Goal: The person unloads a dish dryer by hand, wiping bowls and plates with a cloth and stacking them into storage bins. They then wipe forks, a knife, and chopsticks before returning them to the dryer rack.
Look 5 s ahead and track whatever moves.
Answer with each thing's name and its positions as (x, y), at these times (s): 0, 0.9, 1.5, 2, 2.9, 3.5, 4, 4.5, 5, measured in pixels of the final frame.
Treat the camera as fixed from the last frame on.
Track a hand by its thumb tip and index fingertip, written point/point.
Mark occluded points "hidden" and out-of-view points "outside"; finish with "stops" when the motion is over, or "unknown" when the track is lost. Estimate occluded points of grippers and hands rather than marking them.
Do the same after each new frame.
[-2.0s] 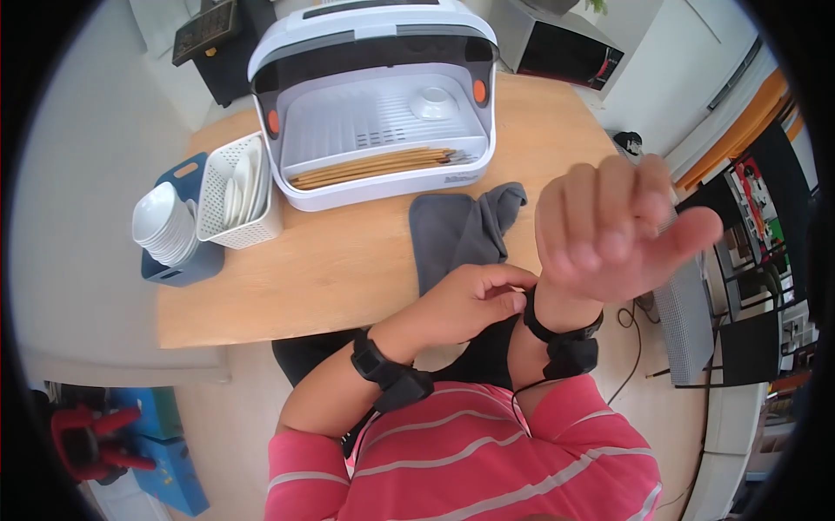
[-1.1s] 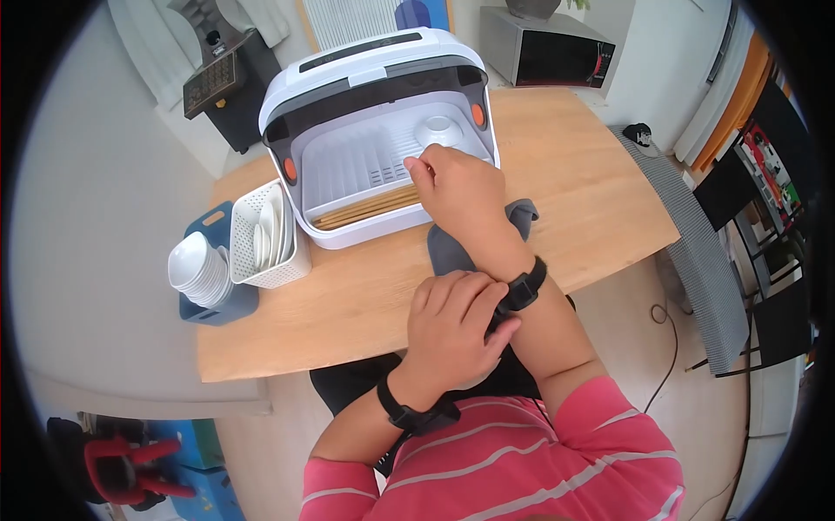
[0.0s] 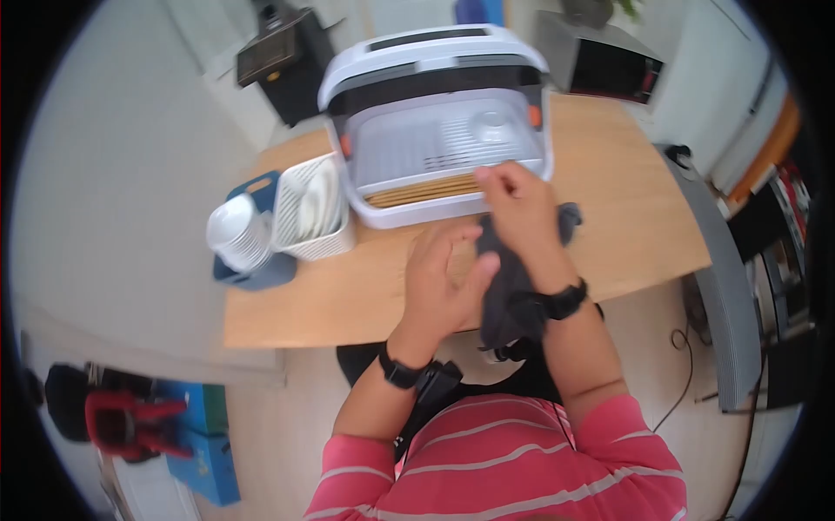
gray cloth: (511, 276) (511, 276) (509, 263) (513, 263) (526, 259) (511, 273) (451, 272) (450, 267) (397, 289)
small white bowl: (231, 219) (231, 219) (231, 219) (225, 208) (211, 184) (435, 260) (432, 265) (428, 270) (436, 279)
left hand: (489, 254)/(474, 231) (454, 214)/(449, 205) (335, 265)/(337, 260) (245, 209)/(244, 202) (197, 195)/(183, 196) (408, 268)/(440, 246) (414, 269)/(449, 256) (404, 271)/(433, 247) (423, 285)/(429, 254)
right hand: (478, 175)/(483, 185) (402, 354)/(405, 344) (531, 274)/(536, 256) (520, 274)/(524, 254) (528, 272)/(531, 259) (533, 294)/(530, 264) (463, 279)/(465, 261) (461, 265)/(465, 249) (429, 292)/(426, 262)

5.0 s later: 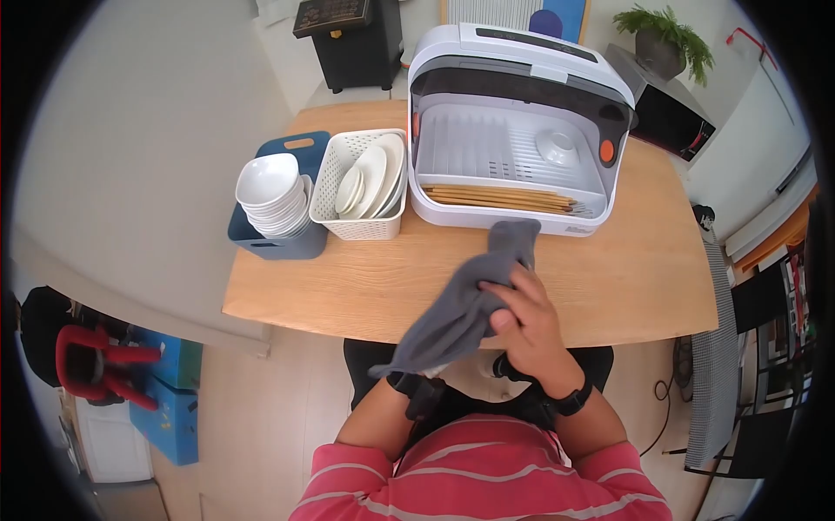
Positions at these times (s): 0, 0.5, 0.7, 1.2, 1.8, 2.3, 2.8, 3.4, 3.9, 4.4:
gray cloth: (466, 302) (531, 276) (591, 274) (603, 287) (608, 287) (604, 286) (582, 289) (565, 289) (566, 251) (488, 265)
small white bowl: (491, 294) (497, 305) (506, 301) (569, 153) (566, 149) (555, 144) stops
small white bowl: (267, 180) (267, 180) (267, 180) (267, 180) (267, 180) (267, 180) (267, 180) (263, 173) (433, 237) (485, 317)
left hand: (482, 299)/(485, 265) (479, 309)/(492, 270) (485, 308)/(496, 270) (582, 180)/(574, 137) (574, 169)/(564, 130) (558, 164)/(546, 125) (379, 124)/(370, 117) (239, 163)/(223, 166) (409, 240)/(405, 215) (456, 264)/(500, 268)
right hand: (492, 310)/(495, 277) (552, 283)/(560, 259) (601, 293)/(616, 273) (598, 308)/(613, 288) (598, 312)/(612, 289) (597, 310)/(610, 289) (590, 309)/(603, 288) (570, 304)/(585, 289) (586, 267)/(581, 262) (489, 306)/(500, 286)

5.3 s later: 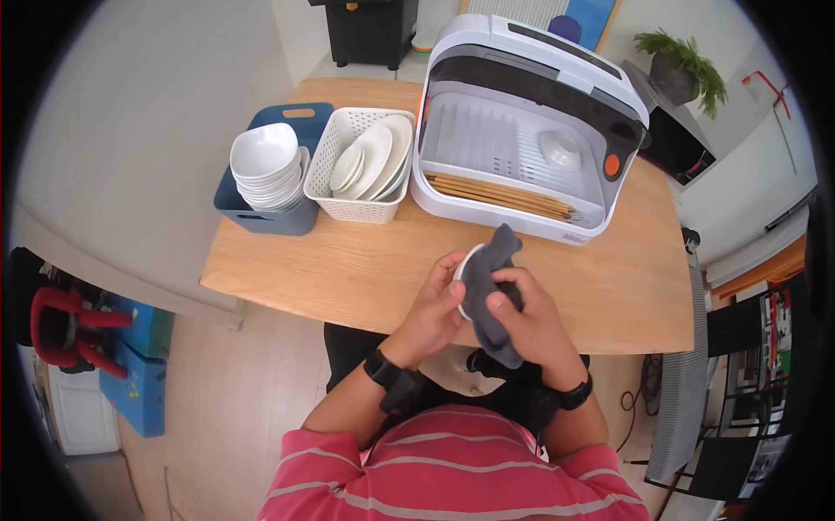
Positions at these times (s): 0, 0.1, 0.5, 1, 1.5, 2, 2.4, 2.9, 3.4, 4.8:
gray cloth: (491, 293) (484, 282) (518, 266) (508, 263) (542, 278) (619, 303) stops
small white bowl: (468, 277) (462, 268) (469, 274) (476, 287) (497, 315) (562, 154) stops
small white bowl: (264, 151) (264, 151) (264, 151) (264, 151) (264, 151) (264, 151) (264, 151) (264, 151) hidden (481, 277)
left hand: (452, 277)/(470, 253) (452, 273)/(468, 251) (426, 250)/(470, 245) (451, 263)/(485, 257) (502, 308)/(507, 286) (585, 191)/(584, 136) (574, 173)/(581, 137) (569, 163)/(573, 133) (414, 105)/(405, 102) (466, 279)/(477, 255)
right hand: (482, 302)/(491, 287) (461, 313)/(471, 292) (503, 299)/(512, 277) (489, 290)/(497, 278) (541, 307)/(550, 299) (600, 317)/(615, 309) (596, 322)/(612, 310) (598, 321)/(614, 308) (599, 318)/(614, 308) (604, 311)/(615, 303)

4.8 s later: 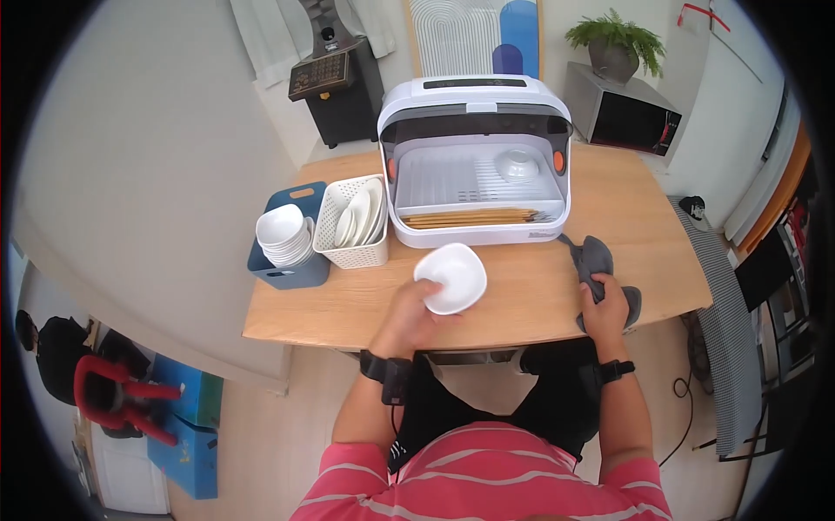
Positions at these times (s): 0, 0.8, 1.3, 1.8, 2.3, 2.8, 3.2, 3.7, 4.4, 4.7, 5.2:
gray cloth: (601, 277) (487, 270) (487, 273) (488, 304) (612, 273) (621, 277) (621, 278) (621, 277) (605, 276) (579, 278) (579, 278)
small white bowl: (450, 279) (490, 317) (471, 293) (475, 289) (490, 283) (528, 159) (529, 164) (521, 164) stops
small white bowl: (279, 225) (279, 225) (279, 225) (279, 225) (279, 225) (279, 225) (279, 225) (279, 225) (279, 225) (280, 223) (260, 190)
left hand: (434, 281)/(448, 265) (460, 285)/(495, 285) (466, 307)/(463, 271) (469, 314)/(465, 274) (468, 272)/(483, 252) (532, 179)/(521, 142) (528, 180)/(520, 146) (520, 179)/(494, 154) (275, 199)/(260, 200) (272, 227)/(255, 235) (248, 200)/(238, 203)
right hand: (586, 287)/(596, 277) (493, 308)/(488, 287) (483, 290)/(494, 281) (479, 317)/(478, 310) (588, 282)/(595, 269) (594, 292)/(604, 277) (593, 294)/(603, 278) (592, 293)/(602, 277) (581, 287)/(588, 272) (554, 291)/(558, 275) (556, 293)/(563, 273)

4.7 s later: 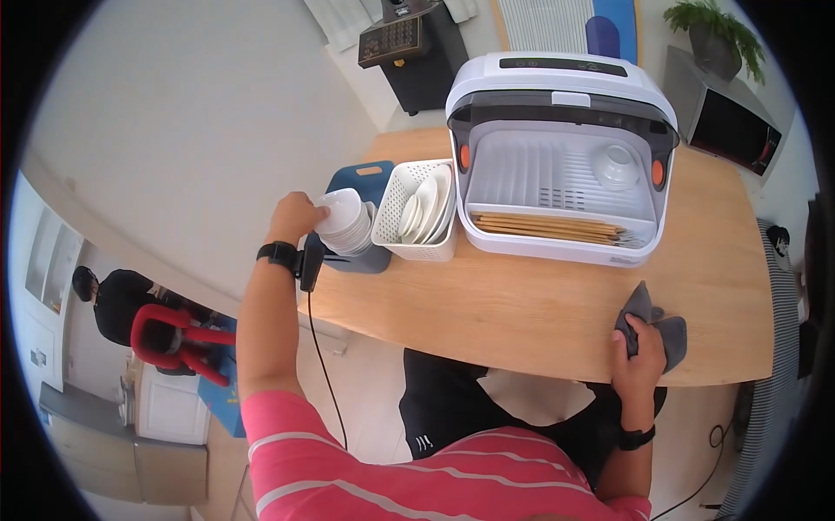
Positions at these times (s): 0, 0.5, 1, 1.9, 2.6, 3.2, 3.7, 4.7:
gray cloth: (651, 328) (652, 327) (577, 310) (526, 319) (506, 349) (660, 318) (672, 351) (669, 349)
small white bowl: (337, 210) (308, 181) (519, 313) (495, 321) (492, 296) (507, 304) (632, 164) (644, 168)
left hand: (329, 213)/(312, 218) (297, 190)/(288, 191) (492, 291)/(526, 292) (471, 295)/(509, 287) (464, 293)/(500, 281) (480, 303)/(509, 272) (621, 189)/(629, 146) (600, 205)/(601, 185)
right hand: (621, 335)/(631, 319) (623, 337)/(637, 316) (569, 335)/(577, 309) (519, 320)/(522, 297) (496, 327)/(514, 317) (648, 328)/(659, 312) (655, 353)/(670, 335) (651, 353)/(664, 335)

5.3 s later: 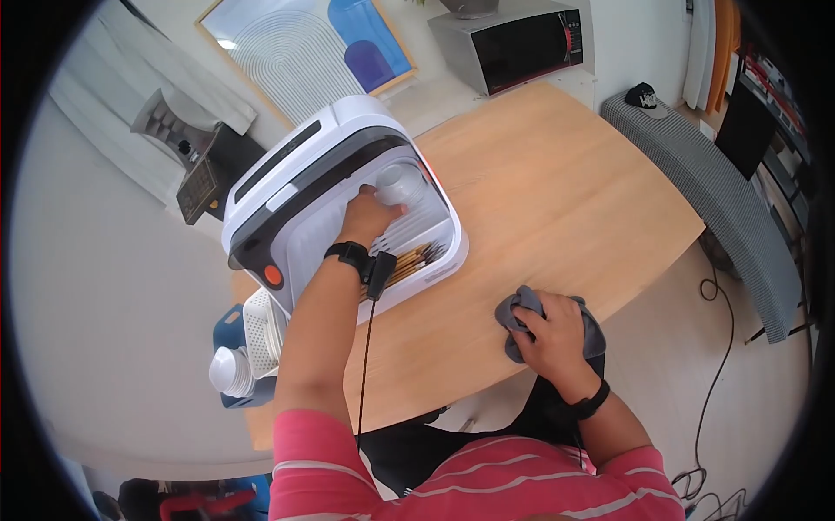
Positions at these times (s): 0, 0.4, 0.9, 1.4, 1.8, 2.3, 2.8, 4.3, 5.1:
gray cloth: (538, 320) (537, 319) (529, 320) (488, 344) (490, 344) (348, 383) (361, 354) (413, 325) (513, 297)
small white bowl: (223, 370) (223, 370) (223, 370) (221, 368) (191, 364) (374, 397) (367, 388) (384, 395) (402, 174)
left hand: (404, 209)/(370, 190) (395, 207)/(368, 186) (270, 311)/(264, 309) (215, 372)/(204, 369) (185, 370)/(181, 374) (346, 373)/(368, 353) (327, 385)/(352, 353) (342, 404)/(381, 365) (409, 198)/(388, 163)
right hand: (520, 332)/(518, 311) (519, 333)/(517, 309) (520, 327)/(521, 308) (481, 351)/(477, 333) (487, 351)/(478, 331) (362, 387)/(344, 351) (384, 366)/(370, 334) (437, 344)/(427, 331) (526, 335)/(528, 316)

